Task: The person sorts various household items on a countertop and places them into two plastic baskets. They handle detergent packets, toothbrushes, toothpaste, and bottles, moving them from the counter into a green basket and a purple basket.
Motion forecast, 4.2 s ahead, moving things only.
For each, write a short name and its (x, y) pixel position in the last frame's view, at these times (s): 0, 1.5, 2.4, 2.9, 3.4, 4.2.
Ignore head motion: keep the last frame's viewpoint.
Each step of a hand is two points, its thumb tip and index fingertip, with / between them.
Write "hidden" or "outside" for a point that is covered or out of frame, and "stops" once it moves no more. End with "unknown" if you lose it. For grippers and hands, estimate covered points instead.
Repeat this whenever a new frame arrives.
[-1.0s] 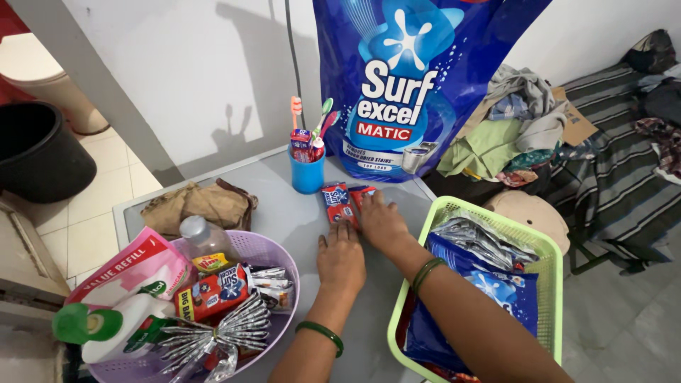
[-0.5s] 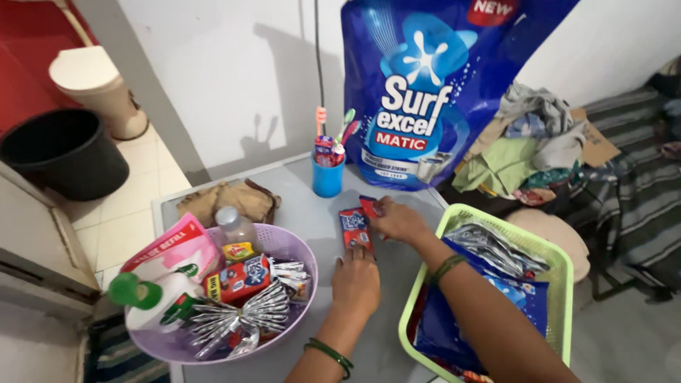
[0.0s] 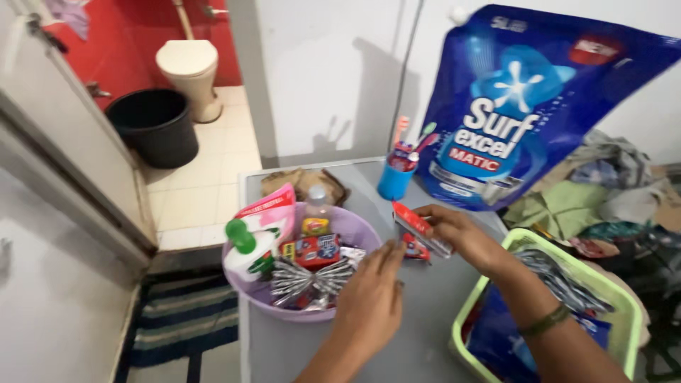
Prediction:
small red and blue detergent bar: (420, 231) (411, 225) (410, 231) (410, 233) (404, 221) (342, 234)
small red and blue detergent bar: (415, 248) (415, 248) hidden hidden (398, 224) hidden
left hand: (397, 284)/(397, 245) (412, 275)/(412, 229) (413, 275)/(401, 235) (416, 282)/(402, 242) (365, 284)/(370, 240) (329, 278)/(321, 244)
right hand: (431, 233)/(413, 218) (420, 228)/(421, 218) (405, 245)/(426, 230) (403, 248)/(430, 239) (406, 223)/(400, 230) (340, 259)/(359, 246)

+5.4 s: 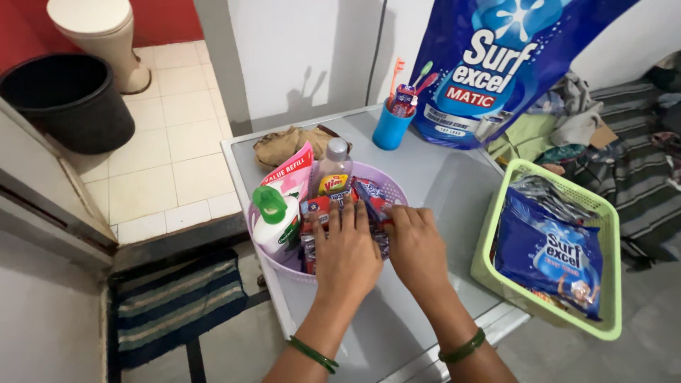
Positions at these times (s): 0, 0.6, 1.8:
small red and blue detergent bar: (373, 202) (372, 203) (389, 203)
left hand: (370, 239)/(357, 204) (368, 246)/(362, 209) (325, 259)/(260, 257)
right hand: (390, 227)/(388, 211) (398, 249)/(385, 217) (365, 272)/(369, 260)

